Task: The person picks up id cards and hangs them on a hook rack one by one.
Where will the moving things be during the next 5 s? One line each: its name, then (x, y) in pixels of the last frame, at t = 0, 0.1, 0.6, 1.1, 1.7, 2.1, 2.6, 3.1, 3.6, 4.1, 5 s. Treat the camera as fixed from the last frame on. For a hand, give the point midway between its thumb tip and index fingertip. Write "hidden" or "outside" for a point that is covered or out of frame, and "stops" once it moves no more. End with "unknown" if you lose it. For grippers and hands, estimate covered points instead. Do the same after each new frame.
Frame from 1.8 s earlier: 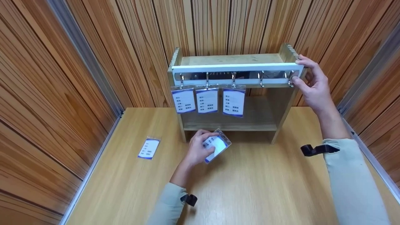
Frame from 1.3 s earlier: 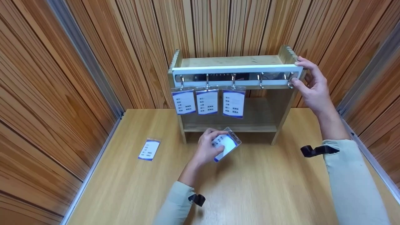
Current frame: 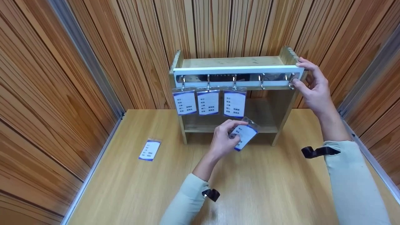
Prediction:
white and blue ID card in clear sleeve: (243, 134) (244, 133) (249, 126) (253, 116) (259, 108) (260, 107) (262, 107) (262, 108) (262, 107) (261, 105) (260, 103)
left hand: (246, 130) (247, 128) (250, 120) (255, 109) (260, 101) (261, 97) (261, 98) (263, 98) (261, 98) (261, 103) (258, 113)

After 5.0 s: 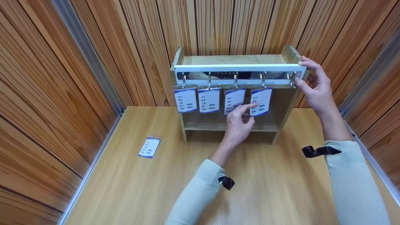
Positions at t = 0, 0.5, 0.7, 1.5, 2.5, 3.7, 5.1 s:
left hand: (258, 111) (256, 116) (255, 119) (253, 129) (236, 137) (195, 141) (162, 138)

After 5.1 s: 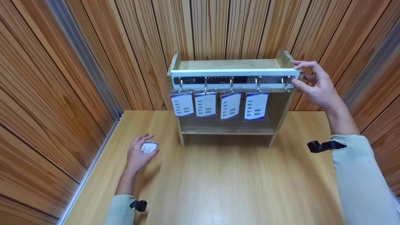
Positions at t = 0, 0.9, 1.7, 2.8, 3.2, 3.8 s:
left hand: (159, 142) (158, 148) (156, 153) (155, 152) (155, 151) (152, 150)

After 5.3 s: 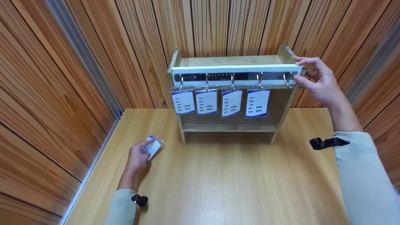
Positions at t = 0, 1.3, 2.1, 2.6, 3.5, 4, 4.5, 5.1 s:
white and blue ID card in clear sleeve: (151, 148) (164, 150) (177, 148) (186, 147) (200, 145) (208, 142) (215, 140) (227, 138)
left hand: (155, 147) (168, 150) (181, 149) (190, 148) (204, 146) (210, 143) (217, 141) (229, 139)

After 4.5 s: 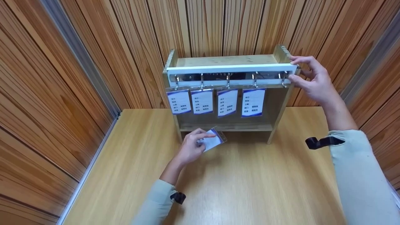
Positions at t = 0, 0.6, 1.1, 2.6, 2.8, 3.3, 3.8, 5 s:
white and blue ID card in clear sleeve: (211, 140) (224, 137) (237, 139) (270, 120) (273, 117) (275, 112) (278, 106) (281, 105)
left hand: (213, 141) (226, 138) (239, 139) (269, 114) (271, 111) (276, 105) (277, 98) (282, 96)

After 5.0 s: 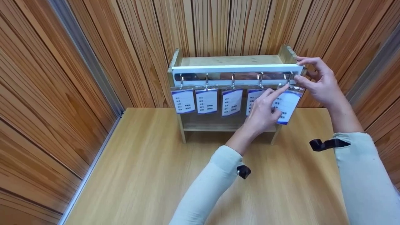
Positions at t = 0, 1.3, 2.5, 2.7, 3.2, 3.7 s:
left hand: (287, 97) (285, 99) (277, 116) (272, 120) (258, 128) (239, 136)

